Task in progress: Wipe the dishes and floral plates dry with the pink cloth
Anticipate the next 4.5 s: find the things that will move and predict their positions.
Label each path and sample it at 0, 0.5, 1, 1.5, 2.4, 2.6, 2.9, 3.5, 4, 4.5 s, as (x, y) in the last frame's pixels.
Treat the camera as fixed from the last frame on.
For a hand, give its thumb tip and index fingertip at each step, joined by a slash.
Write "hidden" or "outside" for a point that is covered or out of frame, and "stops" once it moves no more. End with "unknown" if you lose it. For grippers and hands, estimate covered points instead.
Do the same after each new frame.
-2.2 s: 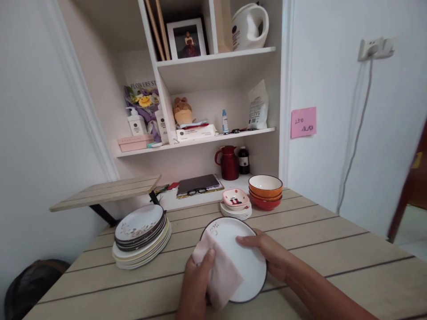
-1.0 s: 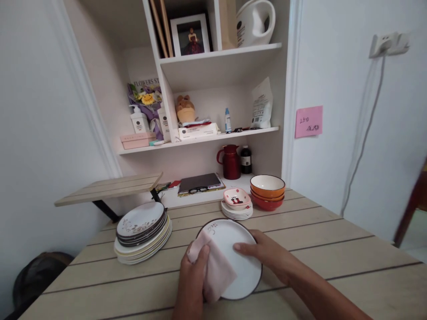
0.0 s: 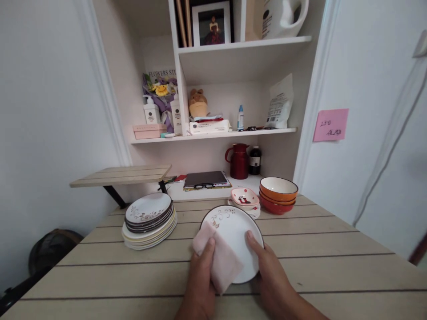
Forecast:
white floral plate with dark rim: (232, 244) (225, 245) (221, 242) (241, 252) (232, 240) (242, 250) (250, 260) (222, 235) (243, 255) (227, 246)
pink cloth: (218, 257) (214, 259) (212, 255) (232, 273) (234, 267) (240, 279) (239, 284) (224, 257) (235, 277) (218, 257)
left hand: (214, 237)/(214, 233) (210, 239)/(209, 233) (206, 238)/(208, 233) (229, 252)/(228, 242) (228, 250)/(226, 239) (237, 261)/(234, 246) (238, 263)/(233, 248) (218, 246)/(215, 234) (233, 259)/(226, 244) (214, 242)/(211, 235)
right hand: (246, 231)/(235, 233) (239, 235)/(234, 227) (239, 238)/(235, 223) (252, 227)/(242, 213) (248, 228)/(242, 219) (255, 229)/(244, 216) (264, 238)/(251, 222) (236, 234)/(233, 230) (257, 241)/(247, 236) (248, 243)/(237, 224)

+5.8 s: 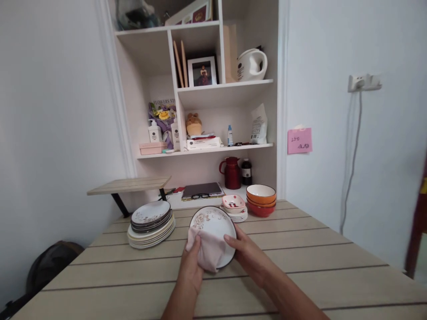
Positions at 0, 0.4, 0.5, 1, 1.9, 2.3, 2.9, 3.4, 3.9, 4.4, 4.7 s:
white floral plate with dark rim: (212, 237) (209, 233) (215, 234) (223, 245) (222, 252) (219, 246) (225, 256) (220, 238) (222, 248) (223, 238) (220, 246)
pink cloth: (207, 248) (205, 246) (210, 247) (217, 258) (211, 256) (209, 254) (211, 257) (213, 248) (211, 254) (215, 252) (210, 255)
left hand: (203, 234)/(201, 229) (200, 235)/(198, 230) (206, 236)/(201, 229) (213, 242)/(206, 231) (206, 235)/(208, 233) (204, 235)/(205, 233) (207, 235)/(208, 233) (205, 232)/(207, 230) (206, 234)/(206, 233) (208, 233)/(211, 229) (206, 234)/(209, 232)
right hand: (227, 236)/(222, 218) (225, 233)/(216, 228) (229, 230)/(220, 229) (233, 228)/(229, 225) (233, 230)/(233, 224) (231, 229)/(231, 222) (231, 228)/(226, 226) (234, 225)/(232, 216) (228, 232)/(224, 225) (233, 227)/(229, 223) (230, 233)/(225, 219)

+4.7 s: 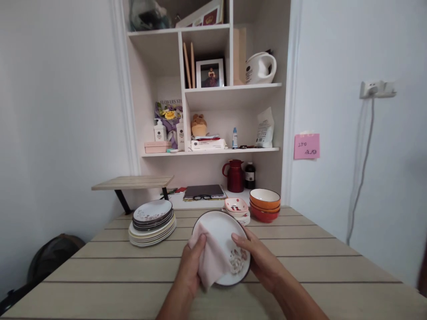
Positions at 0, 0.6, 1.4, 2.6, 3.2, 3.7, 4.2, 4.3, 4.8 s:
white floral plate with dark rim: (222, 248) (235, 236) (245, 232) (246, 230) (242, 233) (236, 238) (230, 240) stops
pink cloth: (211, 257) (209, 241) (191, 276) (193, 272) (195, 274) (211, 271) (222, 243) stops
left hand: (208, 236)/(211, 234) (197, 235)/(185, 222) (169, 276)/(179, 279) (212, 293)/(222, 271) (187, 266)/(188, 255) (206, 262)/(198, 257) (209, 258)/(220, 246) (210, 273)/(226, 251) (218, 254)/(230, 238)
right hand: (234, 236)/(228, 222) (244, 229)/(239, 228) (254, 229)/(251, 229) (255, 228)/(253, 225) (251, 230)/(248, 228) (245, 231)/(242, 229) (241, 232)/(237, 232) (242, 231)/(238, 230) (240, 234)/(231, 230)

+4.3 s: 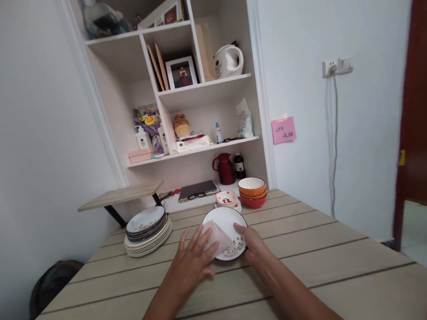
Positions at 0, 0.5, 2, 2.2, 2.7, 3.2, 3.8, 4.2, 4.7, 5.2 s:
white floral plate with dark rim: (225, 234) (222, 233) (218, 234) (217, 232) (221, 228) (220, 241) (219, 227) (218, 233) (223, 244) (222, 244)
pink cloth: (215, 239) (215, 239) (201, 238) (200, 236) (207, 239) (206, 239) (202, 236) (201, 234) (211, 239) (204, 232)
left hand: (206, 269)/(217, 246) (211, 250)/(219, 233) (204, 234)/(203, 228) (202, 233)/(200, 228) (203, 244)/(206, 230) (210, 239)/(206, 227) (203, 229)/(203, 223) (202, 234)/(200, 227) (214, 244)/(213, 229) (205, 233)/(202, 227)
right hand: (231, 224)/(229, 223) (229, 227)/(223, 225) (223, 228)/(221, 216) (224, 230)/(223, 217) (225, 233)/(221, 218) (223, 230)/(220, 227) (228, 217)/(227, 212) (224, 226)/(224, 209) (222, 230)/(219, 232) (225, 223)/(224, 222)

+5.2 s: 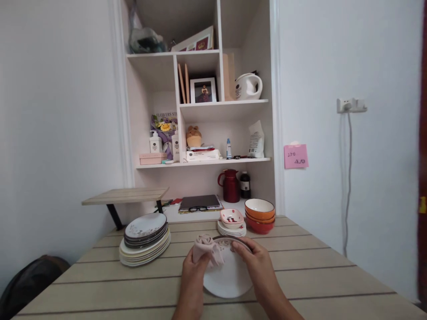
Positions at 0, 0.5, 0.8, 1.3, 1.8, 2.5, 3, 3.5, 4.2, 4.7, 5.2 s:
white floral plate with dark rim: (228, 267) (225, 256) (224, 261) (226, 276) (220, 279) (227, 283) (225, 283) (226, 264) (232, 251) (230, 254) (226, 257)
pink cloth: (208, 250) (205, 255) (206, 255) (203, 248) (200, 251) (204, 260) (203, 256) (205, 256) (207, 259) (210, 268) (207, 263)
left hand: (211, 251)/(206, 243) (209, 249)/(209, 244) (211, 252)/(207, 245) (201, 244)/(180, 235) (196, 245)/(187, 235) (209, 251)/(207, 247) (208, 248)/(206, 246) (206, 247)/(206, 249) (202, 244)/(215, 240) (218, 256)/(218, 243) (215, 255)/(211, 249)
right hand: (233, 243)/(232, 242) (238, 238)/(235, 234) (231, 253)/(236, 247) (231, 245)/(231, 247) (225, 250)/(228, 254) (229, 251)/(234, 257) (228, 249)/(232, 253) (237, 241)/(238, 241) (247, 237)/(248, 237) (244, 235)/(247, 241) (236, 245)/(236, 241)

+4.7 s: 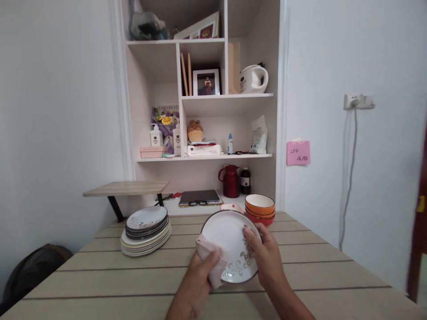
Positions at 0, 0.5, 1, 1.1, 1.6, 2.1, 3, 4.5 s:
white floral plate with dark rim: (231, 246) (227, 249) (232, 251) (230, 252) (224, 238) (215, 244) (212, 245) (216, 248)
pink cloth: (211, 260) (208, 255) (211, 261) (209, 256) (207, 256) (202, 261) (198, 261) (199, 259)
left hand: (219, 249)/(219, 236) (216, 247)/(212, 242) (222, 254)/(221, 251) (218, 249)/(215, 245) (211, 240)/(208, 233) (206, 244)/(206, 240) stops
right hand: (246, 228)/(248, 234) (237, 238)/(237, 234) (236, 249)/(234, 250) (234, 246)/(233, 248) (239, 231)/(229, 229) (231, 236)/(225, 230) (225, 243)/(214, 238) (227, 244)/(224, 232)

